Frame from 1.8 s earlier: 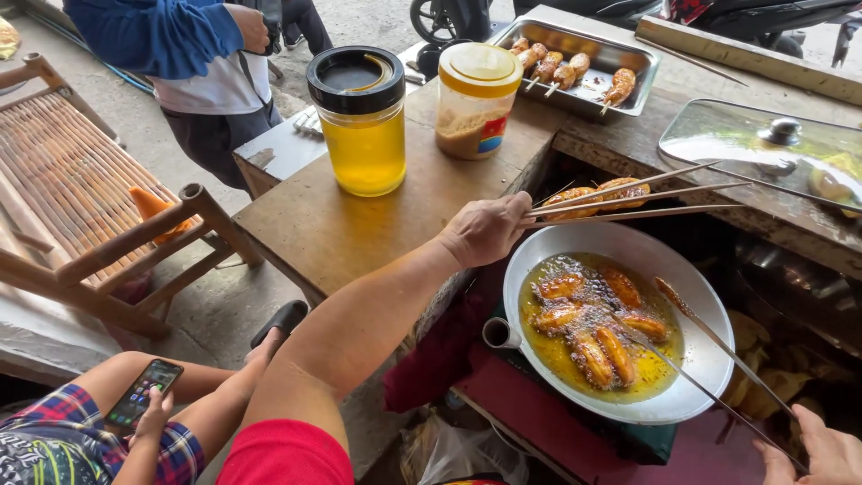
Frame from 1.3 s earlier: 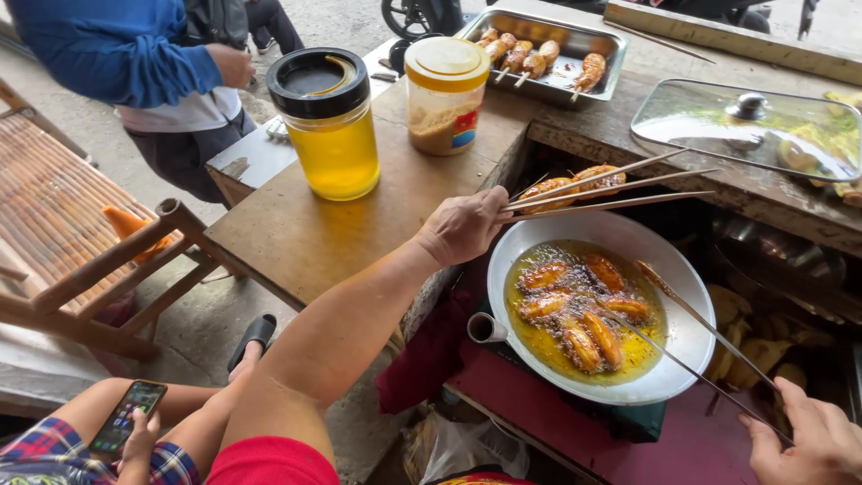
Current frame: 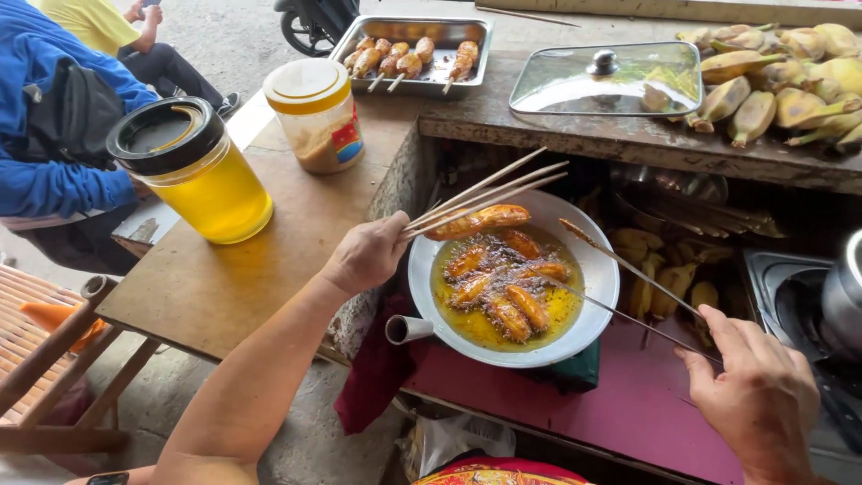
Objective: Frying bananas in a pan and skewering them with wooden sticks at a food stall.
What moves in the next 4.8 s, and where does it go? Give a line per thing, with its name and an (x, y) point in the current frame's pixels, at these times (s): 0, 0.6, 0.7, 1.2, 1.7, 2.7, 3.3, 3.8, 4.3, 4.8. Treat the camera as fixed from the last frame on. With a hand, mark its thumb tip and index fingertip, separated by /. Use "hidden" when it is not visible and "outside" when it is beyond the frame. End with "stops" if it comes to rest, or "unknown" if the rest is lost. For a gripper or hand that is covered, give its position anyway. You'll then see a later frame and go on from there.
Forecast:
metal tongs: (640, 299) (628, 303) (621, 302) (636, 308) (639, 299) (623, 311) (619, 317) (643, 294) (589, 303) (521, 298)
bunch of wooden skewers: (474, 199) (444, 164) (440, 165) (470, 190) (361, 52) (435, 5) (425, 9) (362, 164) (305, 181) (309, 181)
skewer with two fried bananas: (477, 221) (469, 181) (464, 171) (484, 231) (450, 66) (435, 61) (446, 61) hidden hidden hidden
left hand: (406, 234)/(398, 235) (394, 223)/(385, 223) (390, 221)/(383, 218) (413, 238)/(396, 244) (390, 131)/(388, 144) (423, 76)/(418, 77) (413, 52)/(407, 57) (365, 204)/(379, 205) (318, 209)/(322, 219) (320, 206)/(327, 216)
right hand: (689, 353)/(707, 309) (682, 361)/(695, 316) (680, 363)/(692, 315) (686, 362)/(702, 318) (687, 352)/(702, 306) (673, 361)/(689, 316) (672, 370)/(685, 318) (686, 347)/(716, 299) (633, 333)/(643, 300) (546, 288)/(544, 286)

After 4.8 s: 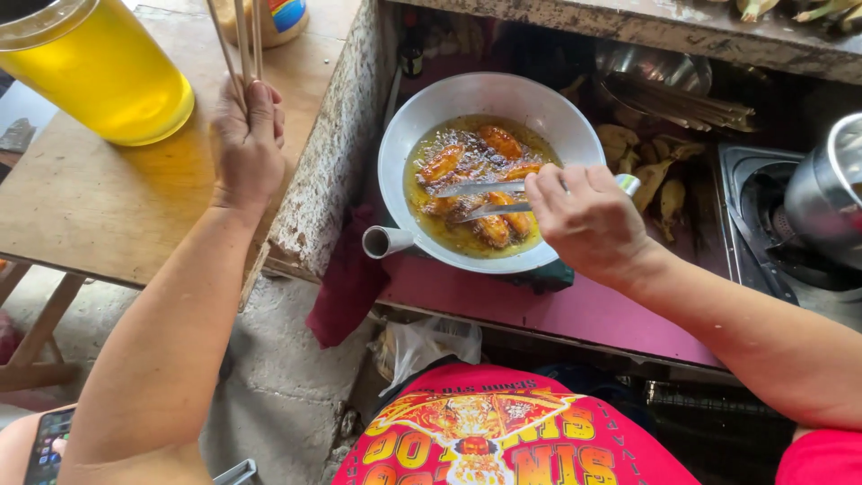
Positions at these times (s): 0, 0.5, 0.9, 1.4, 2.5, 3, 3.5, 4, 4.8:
metal tongs: (519, 197) (543, 153) (575, 122) (523, 127) (604, 168) (615, 166) (615, 183) (626, 178) (630, 184)
bunch of wooden skewers: (242, 47) (247, 36) (250, 33) (252, 39) (420, 251) (424, 248) (429, 223) (492, 190) (520, 133)
fried banana: (443, 201) (478, 151) (476, 154) (476, 154) (511, 187) (518, 193) (513, 200) (522, 196) (516, 189)
left hand: (264, 86)/(275, 100) (263, 80)/(276, 98) (264, 80)/(278, 98) (262, 88)/(280, 99) (415, 331)/(427, 314) (420, 327)/(432, 312) (444, 298)/(452, 286) (465, 272)/(470, 292) (484, 222)/(483, 243)
right hand: (549, 183)/(545, 182) (575, 161)/(590, 164) (612, 120)/(622, 118) (538, 130)/(539, 125) (645, 161)/(662, 143) (670, 138)/(663, 146) (665, 172)/(655, 167) (677, 163)/(674, 167) (677, 178)/(681, 177)

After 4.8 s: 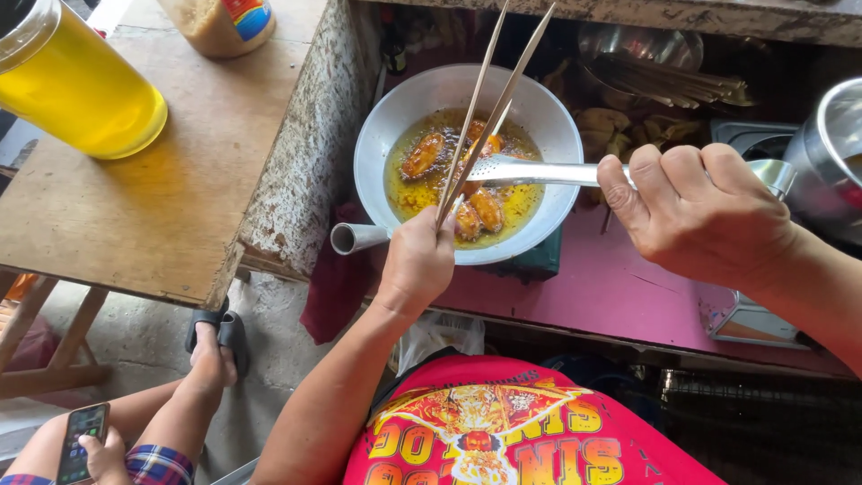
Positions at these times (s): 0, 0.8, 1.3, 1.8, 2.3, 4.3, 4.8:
metal tongs: (572, 174) (593, 178) (529, 217) (516, 171) (554, 154) hidden hidden
bunch of wooden skewers: (478, 128) (410, 71) (386, 60) (360, 53) (360, 50) (351, 71) hidden
fried banana: (465, 185) (399, 113) (406, 81) (393, 62) (392, 60) (372, 83) (357, 109)
fried banana: (486, 209) (486, 209) (486, 209) (438, 165) (445, 150) hidden hidden
left hand: (449, 218)/(449, 239) (352, 134)/(339, 150) (348, 113)/(344, 136) (339, 103)/(342, 124) (340, 100)/(341, 122) (348, 117)/(355, 123) (334, 142)/(341, 157)
right hand: (616, 166)/(622, 164) (628, 203)/(659, 181) (559, 208)/(562, 203) (555, 184)/(571, 180) (583, 175)/(599, 143) unknown

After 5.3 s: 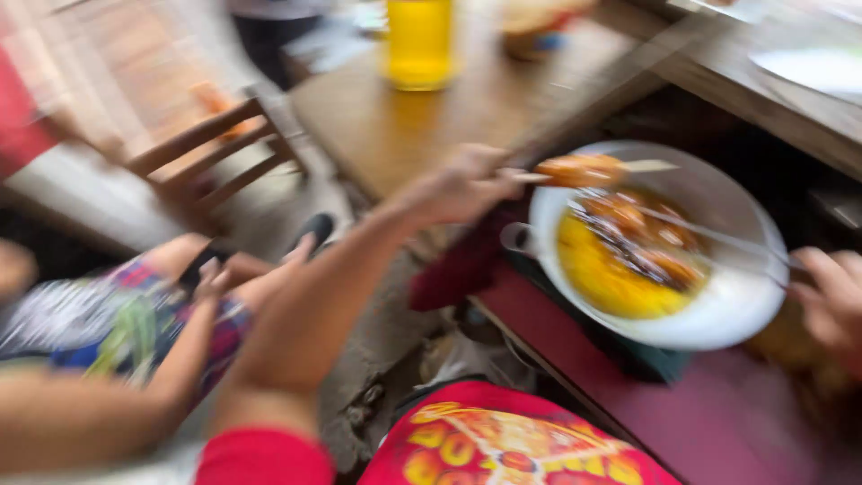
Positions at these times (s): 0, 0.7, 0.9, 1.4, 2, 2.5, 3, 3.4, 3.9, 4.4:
metal tongs: (721, 245) (775, 268) (776, 269) (778, 268) (780, 265) (775, 257) (763, 253) (756, 248) (761, 296) (756, 296)
bunch of wooden skewers: hidden (591, 142) (591, 142) (589, 142) (598, 128) (591, 109) (596, 125) (622, 137) (604, 124) (618, 84)
fried banana: (582, 171) (578, 201) (579, 202) (576, 207) (587, 210) (583, 201) (579, 203) (588, 201) (575, 187) (621, 136)
fried banana: hidden (664, 224) (664, 225) (671, 228) (660, 223) (661, 215) (656, 214) (655, 214) (624, 197) (699, 129)
left hand: (519, 183)/(513, 195) (507, 191)/(498, 210) (508, 191)/(499, 211) (507, 195)/(494, 214) (516, 199)/(505, 220) (520, 192)/(507, 212) (526, 194)/(514, 213) (536, 192)/(522, 209) (528, 175)/(513, 199) (559, 144)/(541, 170)
right hand: (791, 289)/(803, 265) (836, 303)/(855, 282) (835, 305)/(855, 280) (844, 298)/outside outside (854, 285)/outside (836, 280)/(857, 266) (806, 276)/(844, 254) (797, 344)/(839, 313) (801, 358)/(846, 321)

